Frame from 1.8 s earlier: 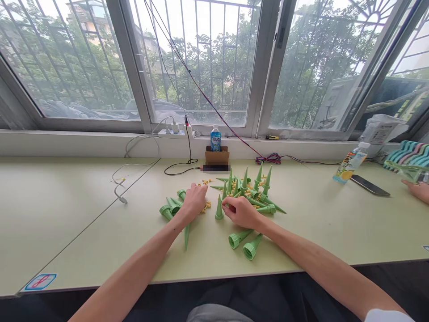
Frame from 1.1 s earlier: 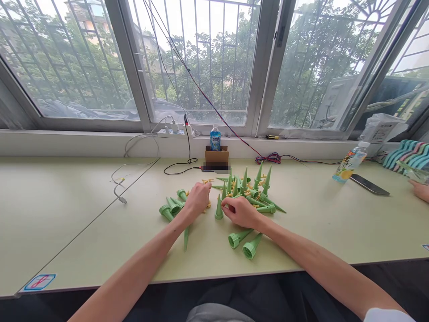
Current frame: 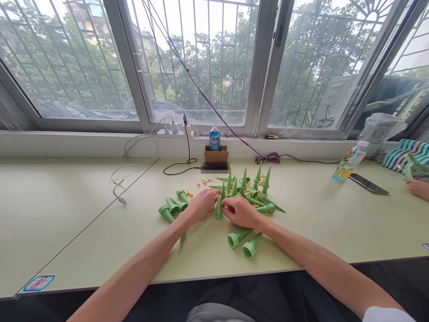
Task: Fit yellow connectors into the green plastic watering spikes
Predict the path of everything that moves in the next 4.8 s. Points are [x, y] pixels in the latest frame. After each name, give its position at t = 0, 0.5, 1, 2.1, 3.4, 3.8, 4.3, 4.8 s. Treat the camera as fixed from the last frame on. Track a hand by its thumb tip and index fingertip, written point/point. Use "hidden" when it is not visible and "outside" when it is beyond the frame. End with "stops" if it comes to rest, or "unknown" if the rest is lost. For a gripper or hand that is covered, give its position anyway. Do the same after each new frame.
left hand: [214, 198]/[217, 203] [214, 198]/[217, 204] [214, 198]/[218, 204] [220, 187]/[223, 189] [225, 197]/[233, 188] [226, 198]/[235, 190] [223, 194]/[228, 187] [214, 195]/[212, 199]
right hand: [225, 209]/[222, 211] [225, 210]/[221, 212] [225, 210]/[222, 212] [224, 208]/[221, 207] [225, 200]/[224, 195] [226, 198]/[225, 196] [232, 189]/[231, 190] [224, 204]/[227, 208]

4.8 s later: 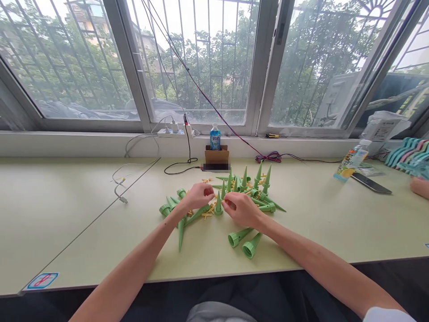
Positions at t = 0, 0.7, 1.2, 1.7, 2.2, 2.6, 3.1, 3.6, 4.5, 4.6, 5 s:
yellow plastic connector: hidden hidden hidden hidden hidden hidden [225, 189] [226, 193] [229, 188] [229, 188] [234, 185]
left hand: [214, 195]/[212, 199] [211, 210]/[214, 209] [210, 208]/[211, 209] [206, 212]/[209, 208] [209, 204]/[209, 203] [210, 177]/[210, 178] [223, 193]/[227, 186] [228, 197]/[233, 189] [225, 190]/[227, 190] [223, 188]/[225, 188] [231, 200]/[225, 201]
right hand: [224, 203]/[227, 208] [224, 210]/[231, 216] [226, 215]/[227, 214] [225, 215]/[226, 213] [224, 214]/[226, 214] [223, 207]/[224, 208] [228, 195]/[224, 191] [228, 195]/[225, 192] [233, 188]/[231, 190] [234, 187]/[232, 190] [237, 186]/[235, 188]

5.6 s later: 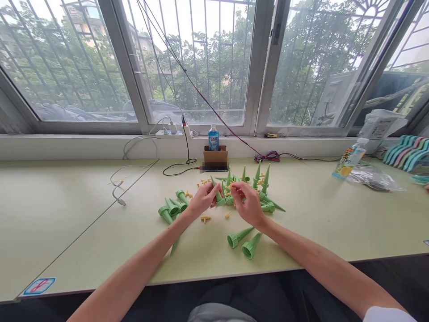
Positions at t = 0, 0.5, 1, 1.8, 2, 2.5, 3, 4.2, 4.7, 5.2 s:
yellow plastic connector: [231, 187] [227, 191] [224, 194] stops
right hand: [232, 189]/[230, 190] [228, 193]/[226, 195] [227, 196]/[224, 196] [226, 196]/[224, 198] [226, 196]/[224, 198] [226, 197]/[224, 200] stops

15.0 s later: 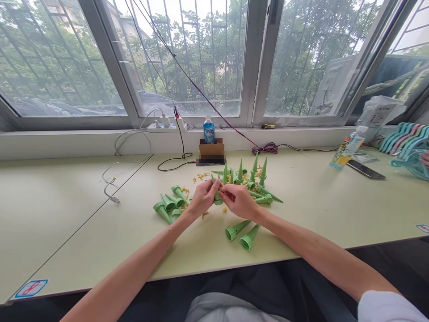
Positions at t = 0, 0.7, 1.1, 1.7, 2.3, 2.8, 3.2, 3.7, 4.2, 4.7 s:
green plastic watering spike: [217, 193] [217, 192] [216, 191] [216, 191] [216, 191] [216, 190] [218, 189] [221, 183] stops
left hand: [221, 180]/[220, 191] [220, 181]/[221, 188] [218, 179]/[219, 186] [217, 179]/[219, 185] [219, 178]/[220, 187] [220, 184]/[221, 191] [222, 185]/[224, 187] [222, 186]/[226, 183] [229, 193]/[228, 180] [227, 195]/[227, 185]
right hand: [221, 194]/[223, 201] [221, 194]/[226, 201] [221, 194]/[225, 200] [222, 190]/[224, 196] [223, 189]/[223, 194] [221, 188]/[226, 196] [223, 186]/[229, 196] [224, 183]/[230, 192] [224, 184]/[233, 195] [222, 188]/[234, 197]

